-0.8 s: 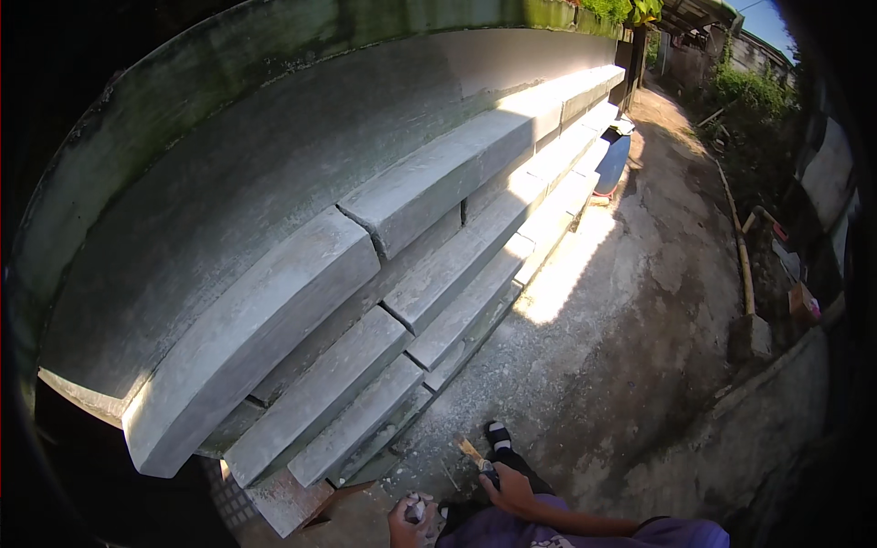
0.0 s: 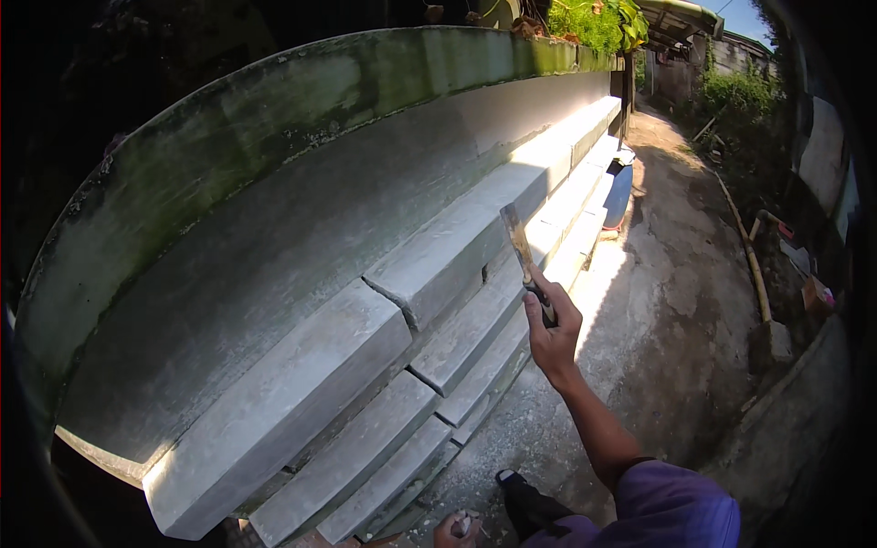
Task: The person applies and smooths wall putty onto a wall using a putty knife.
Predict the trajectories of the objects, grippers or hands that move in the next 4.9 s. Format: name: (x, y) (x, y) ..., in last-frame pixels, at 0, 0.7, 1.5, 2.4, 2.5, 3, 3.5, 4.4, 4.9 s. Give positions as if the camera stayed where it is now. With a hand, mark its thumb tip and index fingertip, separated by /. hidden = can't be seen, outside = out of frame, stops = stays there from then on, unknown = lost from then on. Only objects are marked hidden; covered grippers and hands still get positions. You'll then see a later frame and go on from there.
putty knife with black handle: (528, 267) (478, 155) (485, 149) (485, 155) (476, 140) (490, 146) (484, 153) (511, 488) (528, 533)
small crumpled bag of white putty: (462, 526) (457, 456) (459, 455) (458, 488) (456, 484) (459, 487) (437, 486) (413, 528) outside
left hand: (478, 527)/(469, 513) (467, 448)/(462, 445) (470, 447)/(463, 444) (467, 486)/(449, 477) (471, 485)/(452, 475) (467, 486)/(447, 474) (448, 487)/(437, 476) (427, 528)/(419, 518) outside
right hand: (527, 300)/(531, 271) (483, 167)/(483, 149) (488, 160)/(489, 141) (489, 168)/(489, 144) (483, 159)/(484, 134) (491, 160)/(493, 133) (487, 177)/(492, 151) (513, 503)/(511, 504) (525, 539)/(541, 525)

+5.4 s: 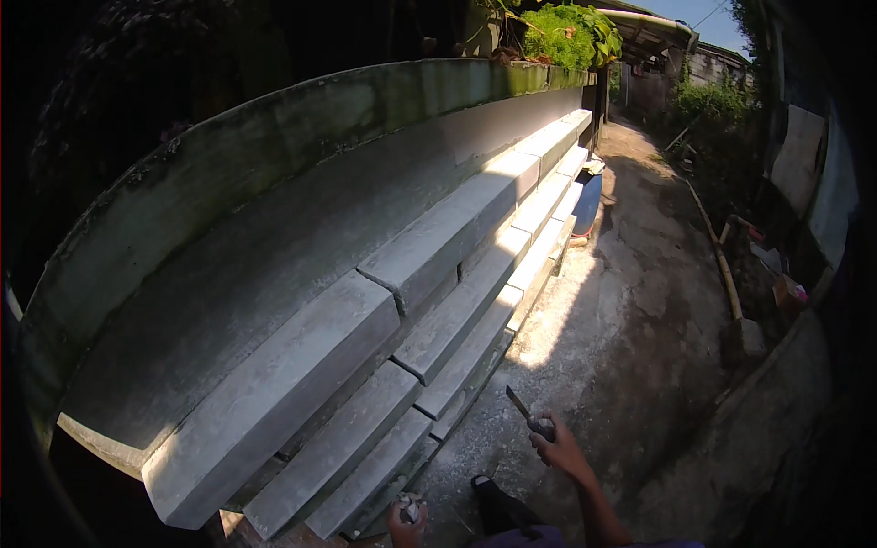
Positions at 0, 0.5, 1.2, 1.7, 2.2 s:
putty knife with black handle: (530, 416) (471, 221) (448, 179) (460, 181) (452, 166)
small crumpled bag of white putty: (410, 512) (356, 431) (364, 425) (360, 426) (357, 423)
left hand: (421, 515)/(411, 504) (372, 428)/(359, 426) (381, 424)/(367, 417) (376, 427)/(365, 416) (373, 424)/(362, 415)
right hand: (531, 440)/(537, 425) (472, 241)/(474, 220) (452, 197)/(454, 191) (460, 191)/(464, 183) (459, 178)/(452, 178)

